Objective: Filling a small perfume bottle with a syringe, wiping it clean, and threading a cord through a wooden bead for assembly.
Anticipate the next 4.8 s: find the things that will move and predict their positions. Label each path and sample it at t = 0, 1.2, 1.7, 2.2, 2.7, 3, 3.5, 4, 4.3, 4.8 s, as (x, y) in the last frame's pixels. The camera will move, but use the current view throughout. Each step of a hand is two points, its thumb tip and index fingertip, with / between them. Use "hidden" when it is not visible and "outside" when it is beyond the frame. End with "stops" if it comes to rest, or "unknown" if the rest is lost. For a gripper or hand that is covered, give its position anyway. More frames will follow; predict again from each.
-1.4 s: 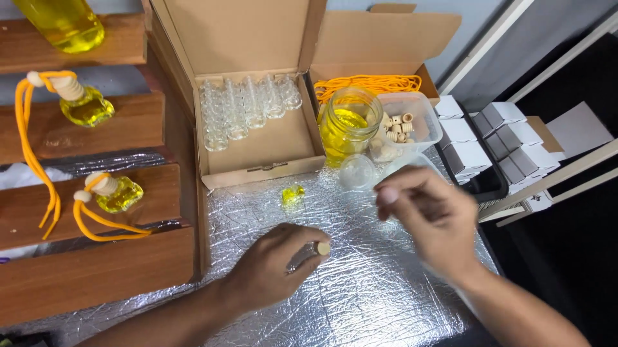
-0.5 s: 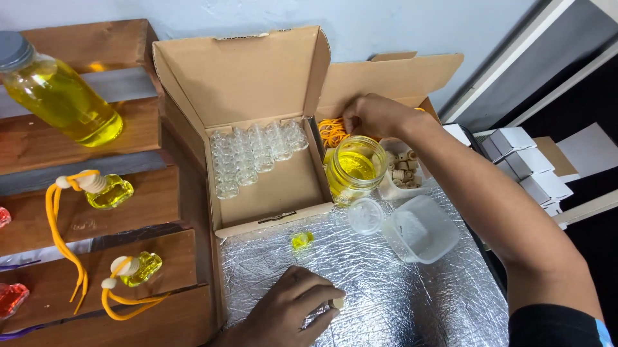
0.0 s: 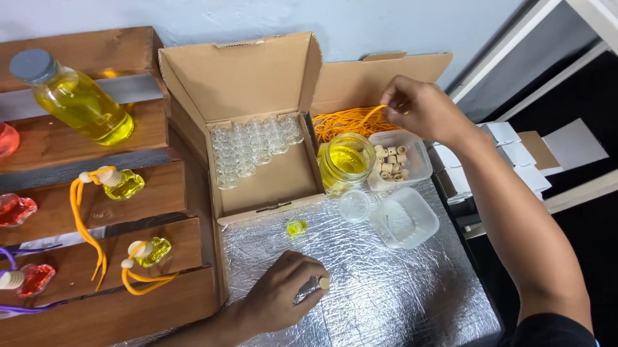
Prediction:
small wooden bead cap: (323, 282) (298, 284) (285, 275) (283, 265) (287, 264) (283, 263) (285, 264) (286, 265) (289, 268) (291, 268)
orange cord: (372, 114) (323, 338) (314, 321) (308, 322) (309, 317) (307, 317) (313, 324) (317, 328) (324, 331) (331, 337)
left hand: (327, 291)/(325, 280) (303, 291)/(297, 279) (287, 278)/(280, 265) (277, 266)/(285, 254) (284, 271)/(289, 257) (278, 268)/(290, 255) (284, 271)/(291, 257) (288, 275)/(288, 263) (289, 276)/(292, 262) (289, 278)/(292, 256)
right hand: (389, 112)/(385, 108) (333, 309)/(322, 307) (314, 266)/(312, 260) (316, 272)/(316, 274) (316, 273)/(319, 269) (310, 276)/(304, 265) (309, 277)/(306, 272) (306, 277)/(301, 270) (305, 279)/(299, 268) (306, 278)/(300, 272)

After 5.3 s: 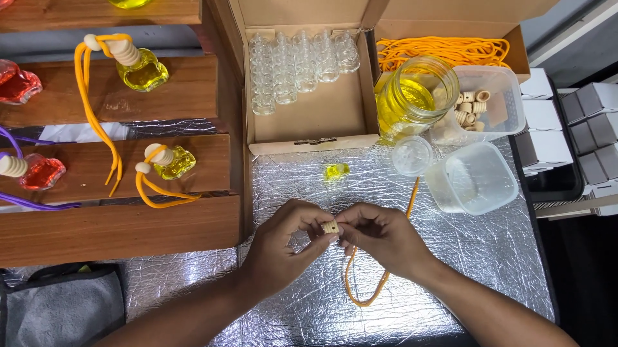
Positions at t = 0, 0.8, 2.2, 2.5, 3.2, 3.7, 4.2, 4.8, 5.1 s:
small wooden bead cap: (329, 227) (332, 232) (331, 223) (330, 224) (328, 229) (330, 236) (327, 227) (332, 240) (330, 237)
left hand: (334, 241)/(330, 220) (337, 246)/(334, 228) (330, 236)/(327, 220) (331, 237)/(327, 217) (335, 244)/(330, 223) (340, 254)/(332, 233) (333, 243)/(325, 227) (339, 258)/(329, 240) (338, 255)/(326, 238)
right hand: (340, 234)/(332, 227) (341, 231)/(330, 228) (344, 227)/(341, 224) (343, 232)/(341, 216) (340, 232)/(334, 222) (339, 235)/(331, 233) (344, 229)/(334, 228) (339, 233)/(331, 230) (337, 233)/(330, 233)

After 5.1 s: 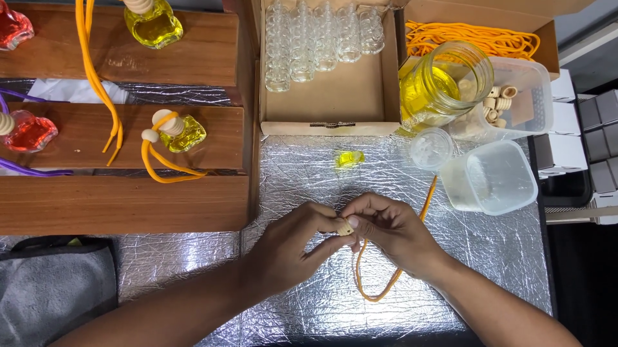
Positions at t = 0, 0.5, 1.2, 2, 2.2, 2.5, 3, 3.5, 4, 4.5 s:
small wooden bead cap: (345, 227) (345, 227) (346, 212) (348, 227) (352, 223) (351, 222) (352, 219) (353, 217) (356, 214) (361, 210)
orange cord: (380, 297) (384, 301) (381, 290) (392, 298) (388, 292) (384, 290) (384, 287) (384, 286) (380, 280) (375, 268)
left hand: (351, 246)/(342, 228) (349, 245)/(342, 227) (334, 221)/(338, 207) (331, 231)/(334, 223) (323, 225)/(325, 222) (326, 223)/(334, 214) (335, 225)/(341, 217) (336, 228)/(345, 216) (332, 230)/(348, 214) (327, 236)/(352, 211)
right hand: (350, 224)/(342, 223) (351, 228)/(342, 229) (356, 218)/(348, 216) (347, 239)/(345, 227) (349, 235)/(350, 226) (349, 234)/(349, 222) (349, 233)/(349, 215) (351, 231)/(349, 216) (354, 229)/(351, 213) (359, 224)/(356, 205)

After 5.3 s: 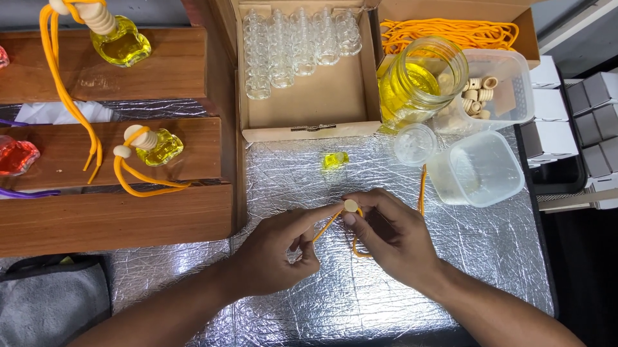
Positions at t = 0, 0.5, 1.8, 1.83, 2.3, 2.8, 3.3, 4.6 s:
small wooden bead cap: (351, 205) (353, 204) (349, 213) (348, 217) (349, 215) (362, 196) (362, 197) (336, 223)
orange cord: (359, 254) (362, 249) (363, 220) (360, 223) (329, 259) (346, 246) (353, 252) (359, 265)
left hand: (313, 255)/(338, 207) (311, 255)/(340, 205) (312, 240)/(321, 198) (312, 234)/(315, 193) (318, 241)/(350, 253) outside (307, 234)/(309, 262) (322, 231)/(326, 215)
right hand: (349, 218)/(344, 200) (352, 217)/(345, 199) (348, 227)/(344, 203) (346, 229)/(341, 207) (350, 228)/(343, 209) (360, 210)/(355, 192) (361, 212)/(354, 188) (339, 235)/(333, 216)

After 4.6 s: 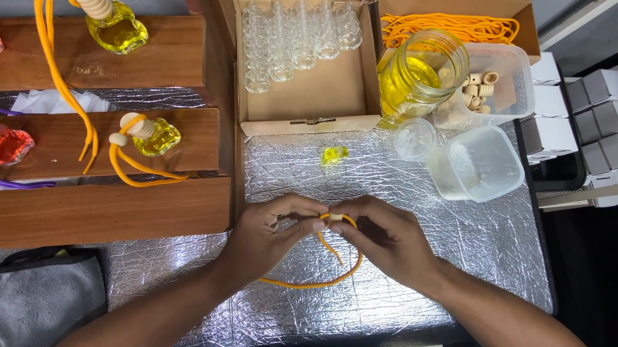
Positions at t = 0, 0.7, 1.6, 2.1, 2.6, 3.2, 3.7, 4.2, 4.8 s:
small wooden bead cap: (335, 218) (344, 209) (353, 204) (356, 202) (358, 201) (360, 200) (337, 225) (331, 232) (330, 246)
orange cord: (358, 260) (358, 246) (354, 240) (361, 239) (365, 233) (370, 229) (357, 225) (344, 228) (341, 270)
left hand: (321, 226)/(326, 210) (318, 227)/(333, 206) (315, 237)/(339, 209) (313, 242)/(341, 209) (313, 246)/(343, 207) (312, 250)/(344, 205) (315, 231)/(317, 222) (328, 241)/(322, 225) (328, 257)/(331, 225)
right hand: (338, 231)/(332, 211) (348, 222)/(343, 202) (356, 212)/(349, 194) (358, 209)/(351, 192) (359, 206)/(353, 189) (363, 205)/(357, 186) (342, 240)/(338, 217) (337, 248)/(327, 223) (335, 257)/(327, 238)

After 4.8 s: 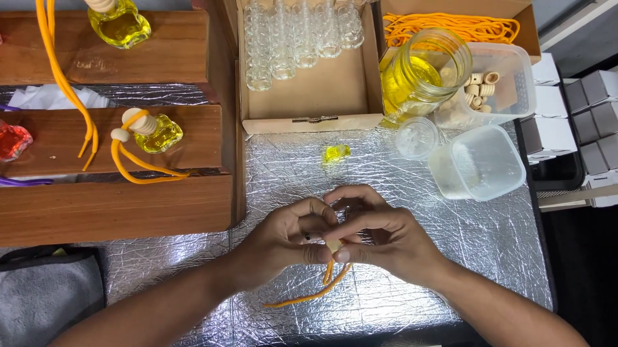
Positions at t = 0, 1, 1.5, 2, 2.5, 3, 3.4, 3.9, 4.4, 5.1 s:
small wooden bead cap: (334, 245) (365, 186) (375, 168) (373, 173) (345, 203) (338, 206) (338, 190) (342, 185) stops
orange cord: (345, 269) (354, 218) (366, 216) (370, 225) (353, 239) (354, 248) (356, 220) (359, 207) (360, 210) (365, 209)
left hand: (332, 257)/(334, 225) (336, 244)/(353, 251) (341, 282)/(357, 263) (346, 300)/(341, 307) (314, 215)/(320, 194) (324, 208)/(323, 191) (325, 200)/(331, 183) (326, 197)/(334, 188) (320, 197)/(335, 187) (316, 203)/(337, 186)
right hand: (339, 256)/(331, 237) (368, 195)/(365, 177) (376, 173)/(379, 157) (371, 173)/(376, 160) (343, 208)/(345, 192) (338, 212)/(340, 196) (339, 194)/(338, 182) (345, 191)/(342, 180) (347, 191)/(344, 182) (351, 185)/(350, 178)

